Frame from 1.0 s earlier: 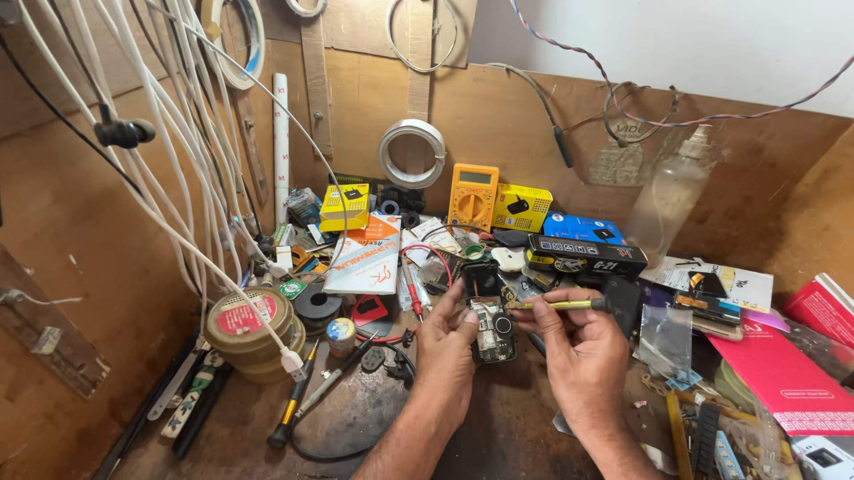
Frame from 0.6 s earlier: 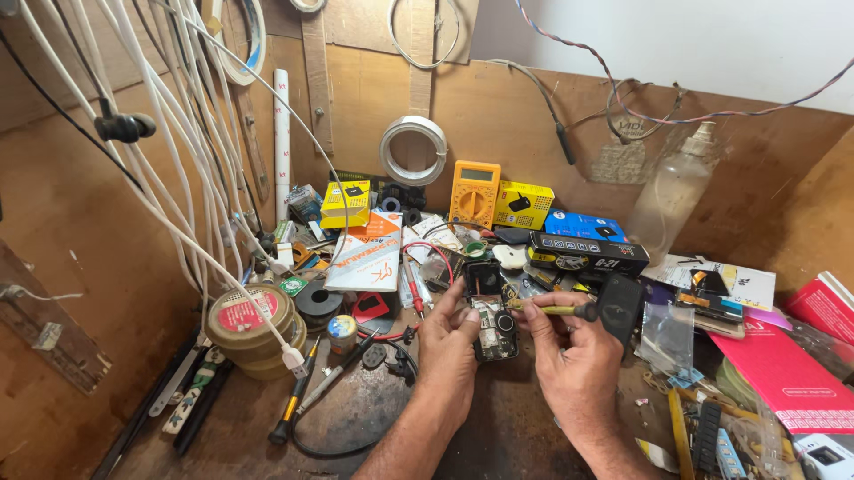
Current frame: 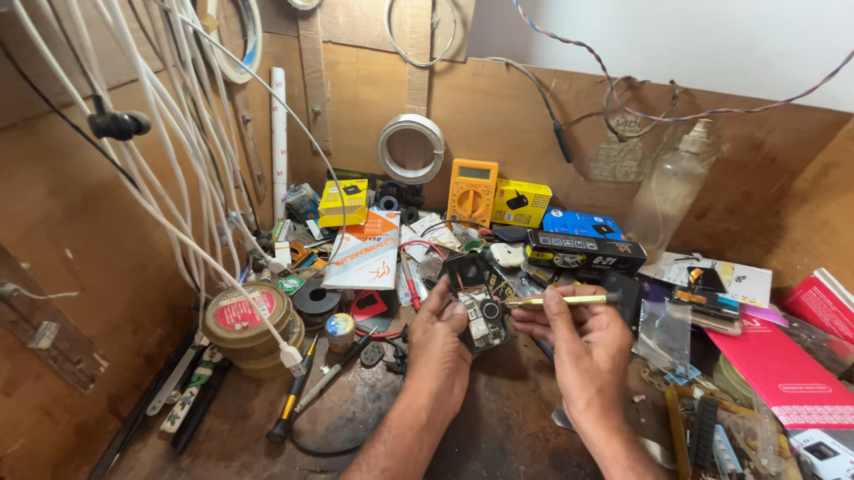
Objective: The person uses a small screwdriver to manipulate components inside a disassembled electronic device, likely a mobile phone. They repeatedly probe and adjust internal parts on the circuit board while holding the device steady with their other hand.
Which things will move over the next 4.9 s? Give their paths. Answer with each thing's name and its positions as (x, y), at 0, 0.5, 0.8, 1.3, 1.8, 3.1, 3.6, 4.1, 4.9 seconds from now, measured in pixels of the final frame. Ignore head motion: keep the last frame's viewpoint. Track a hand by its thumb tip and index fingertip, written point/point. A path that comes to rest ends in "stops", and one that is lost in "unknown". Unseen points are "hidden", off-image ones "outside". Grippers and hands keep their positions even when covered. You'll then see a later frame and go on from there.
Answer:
small gold screwdriver: (560, 300) (547, 311) (548, 308) (539, 303) (560, 302) (615, 302) (513, 336) (536, 330) (557, 323)
phone circuit board with screen: (480, 316) (475, 314) (473, 315) (471, 319) (458, 314) (466, 315) (473, 315) (485, 307) (501, 299)
black phone housing: (476, 304) (468, 301) (467, 304) (473, 310) (485, 309) (562, 323) (568, 328) (568, 328) hidden
left hand: (462, 304)/(453, 272) (455, 301)/(439, 275) (457, 306)/(438, 274) (457, 273)/(471, 279) (457, 281)/(479, 279) (431, 289)/(481, 272) (409, 282)/(478, 270) (432, 279)/(487, 276) (467, 286)/(496, 335)
right hand: (553, 295)/(548, 294) (521, 309)/(522, 311) (524, 309)/(521, 309) (529, 302)/(521, 303) (567, 288)/(545, 294) (580, 295)/(596, 298) (462, 356)/(500, 319) (489, 341)/(503, 320) (511, 330)/(522, 315)

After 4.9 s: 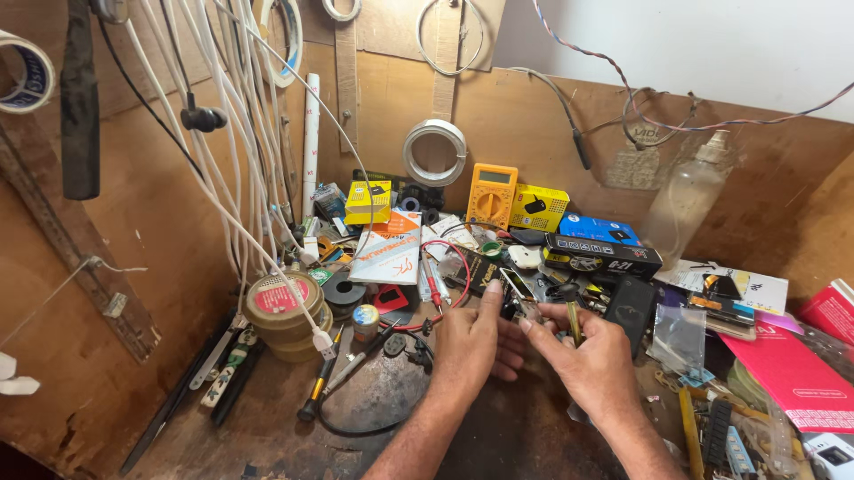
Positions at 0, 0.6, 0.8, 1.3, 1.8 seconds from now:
left hand: (491, 283)/(516, 332) (487, 277)/(489, 272) (505, 287)/(500, 277) (480, 284)/(500, 296) (478, 276)/(497, 278)
right hand: (531, 327)/(541, 314) (549, 317)/(540, 323) stops

